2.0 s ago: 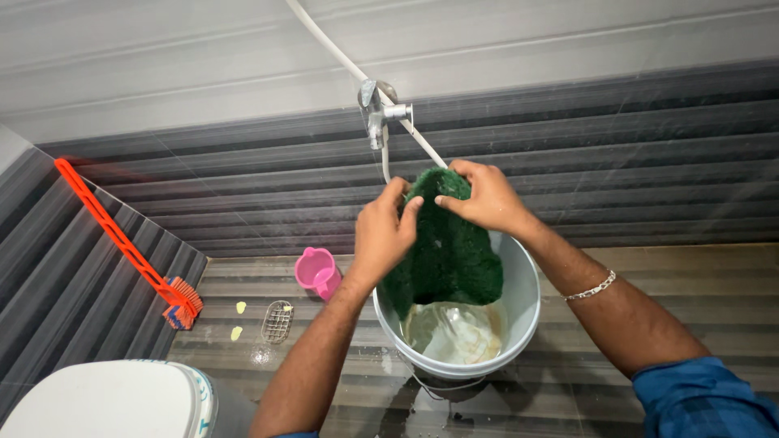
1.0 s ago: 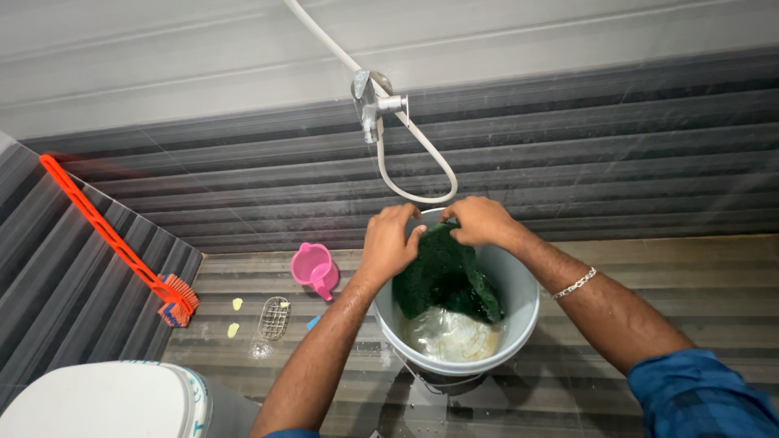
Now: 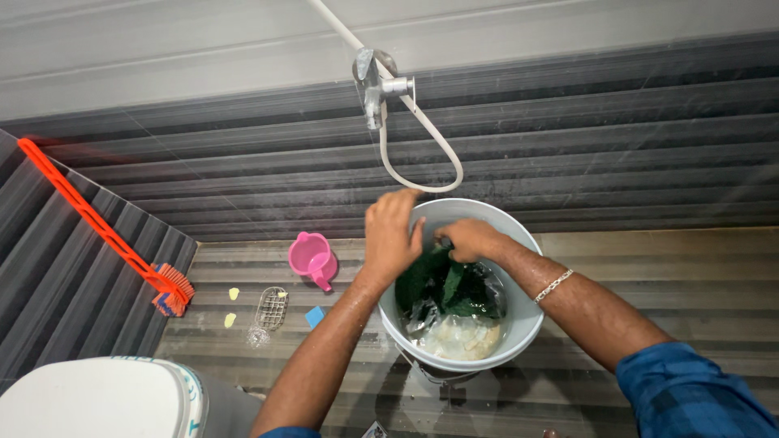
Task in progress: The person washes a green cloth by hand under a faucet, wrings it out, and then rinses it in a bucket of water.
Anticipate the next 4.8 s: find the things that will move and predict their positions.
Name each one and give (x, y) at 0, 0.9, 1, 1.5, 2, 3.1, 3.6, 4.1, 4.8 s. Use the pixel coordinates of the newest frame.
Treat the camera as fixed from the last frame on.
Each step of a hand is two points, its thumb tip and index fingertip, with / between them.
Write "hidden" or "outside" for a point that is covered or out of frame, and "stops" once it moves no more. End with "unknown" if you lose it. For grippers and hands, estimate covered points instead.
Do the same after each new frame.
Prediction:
dark green cloth: (447, 285) (439, 291) (437, 295) (442, 303) (440, 316) (444, 304) (446, 296) stops
left hand: (422, 221)/(417, 193) (412, 214)/(408, 217) (411, 213)/(407, 216) (411, 213)/(410, 214) (411, 213)/(412, 212) (408, 209)/(408, 210) stops
right hand: (456, 255)/(438, 243) (455, 280)/(433, 267) (455, 298)/(433, 279) (449, 290)/(424, 263) (456, 309)/(417, 283) (467, 337)/(413, 328) (466, 329)/(415, 317) (449, 329)/(415, 315) (462, 335)/(416, 312)

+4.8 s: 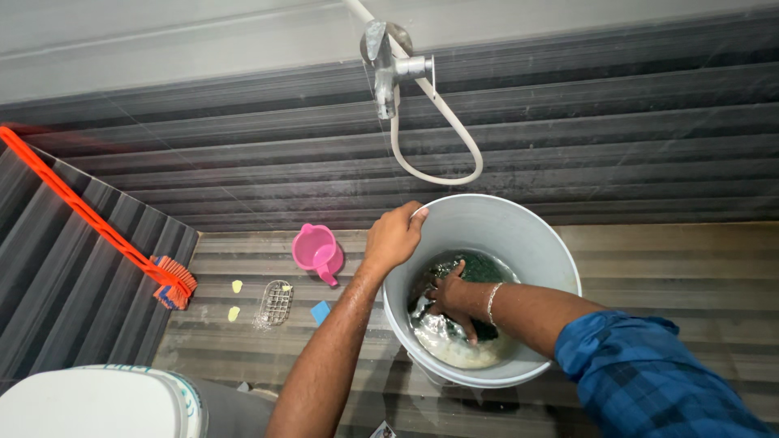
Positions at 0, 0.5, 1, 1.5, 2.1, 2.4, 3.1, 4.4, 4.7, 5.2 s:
dark green cloth: (464, 298) (462, 295) (458, 285) (448, 274) (462, 271) (462, 282) (461, 302) (456, 302) (457, 302) (451, 297)
right hand: (479, 343)/(429, 315) (475, 335)/(431, 316) (466, 310)/(431, 300) (464, 240)/(437, 238) (468, 255)/(444, 242) (460, 269)/(437, 257) (441, 265)/(442, 249) (455, 298)/(447, 276) (461, 304)/(440, 278) (483, 300)/(439, 263)

